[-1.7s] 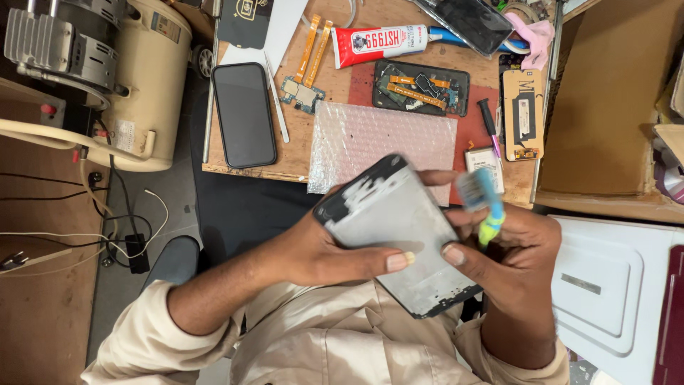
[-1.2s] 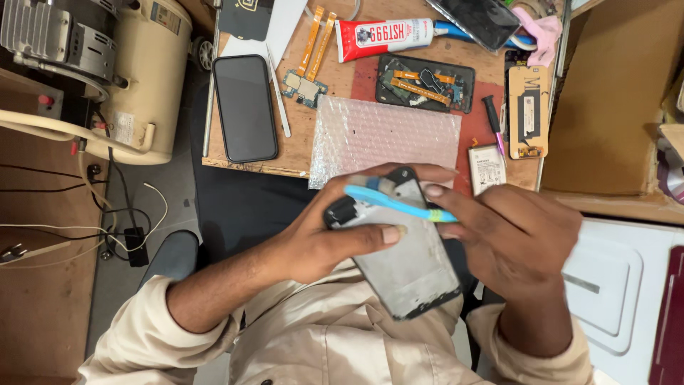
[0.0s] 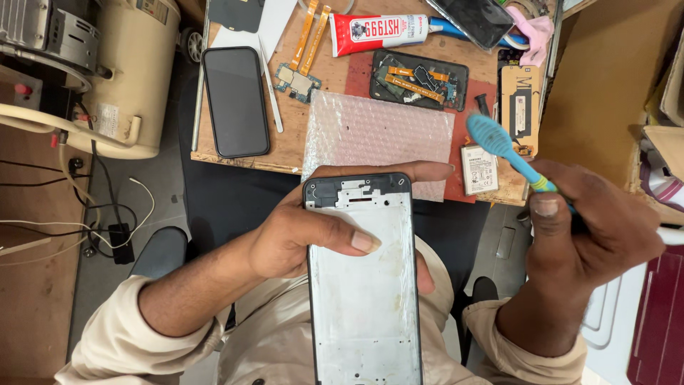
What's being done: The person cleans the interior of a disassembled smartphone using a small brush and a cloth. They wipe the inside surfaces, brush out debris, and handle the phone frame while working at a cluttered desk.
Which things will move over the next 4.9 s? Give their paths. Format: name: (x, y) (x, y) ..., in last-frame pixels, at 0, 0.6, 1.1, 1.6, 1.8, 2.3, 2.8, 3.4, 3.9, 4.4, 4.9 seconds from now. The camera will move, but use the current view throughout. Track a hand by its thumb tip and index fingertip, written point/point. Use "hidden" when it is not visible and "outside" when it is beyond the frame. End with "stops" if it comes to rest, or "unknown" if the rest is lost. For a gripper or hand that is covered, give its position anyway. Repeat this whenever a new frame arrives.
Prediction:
silver phone frame with black edges: (362, 283) (367, 169) (365, 161) (364, 162) (365, 163) (358, 155) (357, 164) stops
blue and green toothbrush: (533, 178) (436, 141) (425, 96) stops
left hand: (359, 250)/(443, 172) (359, 165)/(373, 105) (363, 156)/(367, 110) (364, 161)/(377, 127) (364, 161)/(378, 123) (373, 150)/(381, 100) (362, 165)/(372, 118) stops
right hand: (542, 183)/(541, 169) (445, 161)/(441, 139) (505, 138)/(511, 134) (499, 140)/(504, 138) (509, 131)/(511, 124) (370, 136)/(374, 125) (364, 135)/(370, 127) (361, 133)/(367, 131) (363, 138)/(370, 136) (366, 132)/(374, 129) (367, 129)/(373, 121)

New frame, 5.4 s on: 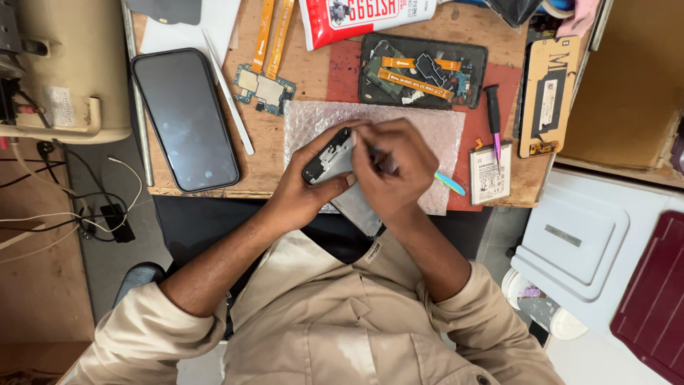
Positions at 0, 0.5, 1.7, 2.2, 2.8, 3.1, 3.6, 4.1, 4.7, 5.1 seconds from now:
silver phone frame with black edges: (346, 183) (346, 182) (351, 184) (355, 184) (397, 262) (378, 167) (378, 153) (370, 155) stops
blue and green toothbrush: (440, 176) (440, 176) (440, 176) (440, 176) (448, 139) (505, 127) (471, 150) (404, 171) (360, 151) (372, 144)
left hand: (350, 180)/(356, 122) (353, 179)/(359, 124) (350, 178)/(347, 128) (355, 179)/(364, 123) (386, 277)/(387, 221) (374, 194)/(360, 146) (345, 175)/(322, 100) (359, 241)/(364, 178) (349, 239)/(358, 176) (348, 236)/(358, 175)
right hand: (355, 136)/(362, 134) (346, 142)/(355, 144) (371, 163)/(375, 164) (420, 150)/(430, 145) (468, 156)/(477, 145) (516, 155)/(525, 139) (489, 169)/(489, 155) (424, 177)/(424, 162) (385, 158)/(381, 143) (390, 150)/(390, 138)

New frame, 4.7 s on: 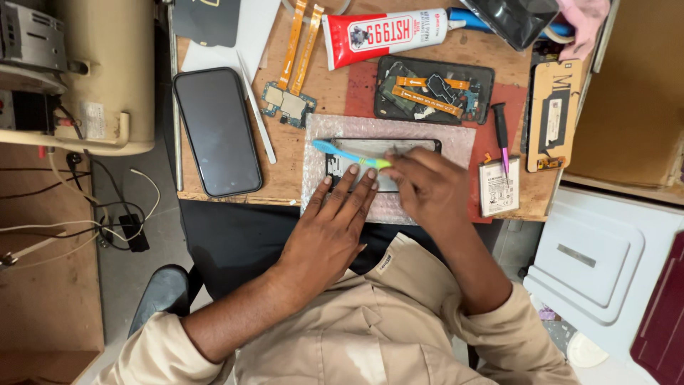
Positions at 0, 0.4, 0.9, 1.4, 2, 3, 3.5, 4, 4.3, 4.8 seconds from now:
silver phone frame with black edges: (383, 166) (383, 166) (383, 166) (383, 166) (383, 166) (397, 166) (394, 169) (410, 162) stops
blue and green toothbrush: (374, 163) (386, 156) (391, 151) (405, 163) (525, 186) (520, 147) (525, 154) stops
pink bubble wrap sheet: (387, 171) (387, 171) (387, 171) (387, 171) (387, 171) (387, 171) (392, 174) (403, 168) (416, 166) (416, 166)
left hand: (362, 248)/(371, 187) (361, 245)/(372, 186) (359, 243)/(371, 187) (359, 246)/(371, 185) (358, 247)/(374, 187) (375, 201)/(380, 129) (356, 133)/(363, 126) (394, 203)/(404, 187) (411, 239)/(415, 213) (374, 249)/(378, 243)
right hand: (398, 170)/(394, 157) (402, 163)/(402, 152) (407, 167)/(402, 158) (431, 170)/(421, 158) (539, 198)/(550, 189) (532, 174)/(551, 151) (433, 225)/(453, 187) (491, 203)/(498, 194) (470, 213)/(468, 213) (392, 246)/(396, 238)

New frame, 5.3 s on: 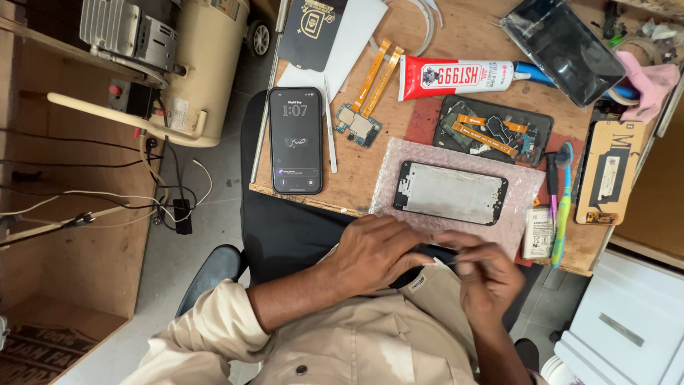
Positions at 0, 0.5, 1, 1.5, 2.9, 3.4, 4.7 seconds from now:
left hand: (429, 266)/(416, 246) (413, 263)/(413, 251) (418, 259)/(424, 225) (406, 266)/(419, 202) (401, 270)/(417, 205) (402, 270)/(413, 208) (403, 270)/(412, 210)
right hand: (461, 258)/(461, 257) (440, 288)/(443, 286) (477, 209)/(482, 205) (414, 169)/(415, 160) (414, 170)/(419, 168) (410, 173)/(413, 171) (408, 177)/(410, 174)

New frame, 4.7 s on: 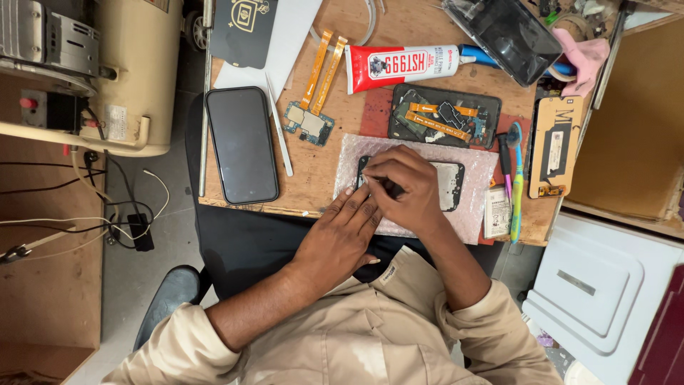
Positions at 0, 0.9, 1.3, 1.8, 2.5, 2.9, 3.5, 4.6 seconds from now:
right hand: (368, 172)/(370, 169) (374, 169)/(378, 165) (372, 168)/(375, 164) (371, 172)/(371, 167) (377, 163)/(386, 166) (378, 166)/(388, 174) stops

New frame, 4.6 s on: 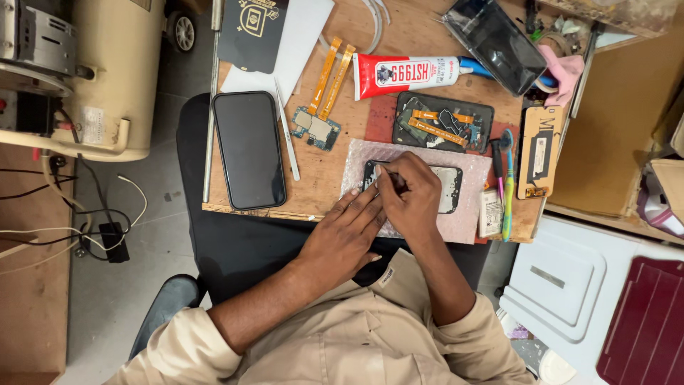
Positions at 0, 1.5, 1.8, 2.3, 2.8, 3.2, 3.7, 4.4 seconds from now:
left hand: (376, 261)/(383, 210) (376, 264)/(377, 215) (377, 264)/(389, 199) (371, 262)/(377, 212) (372, 258)/(384, 211) (378, 222)/(377, 165) (387, 228)/(388, 219) (374, 219)/(374, 161)
right hand: (381, 167)/(389, 175) (386, 168)/(395, 177) (416, 169)/(422, 183) (388, 168)/(393, 178) (385, 185)/(390, 185) (436, 194)/(436, 185) (394, 225)/(391, 217) (410, 175)/(417, 173)

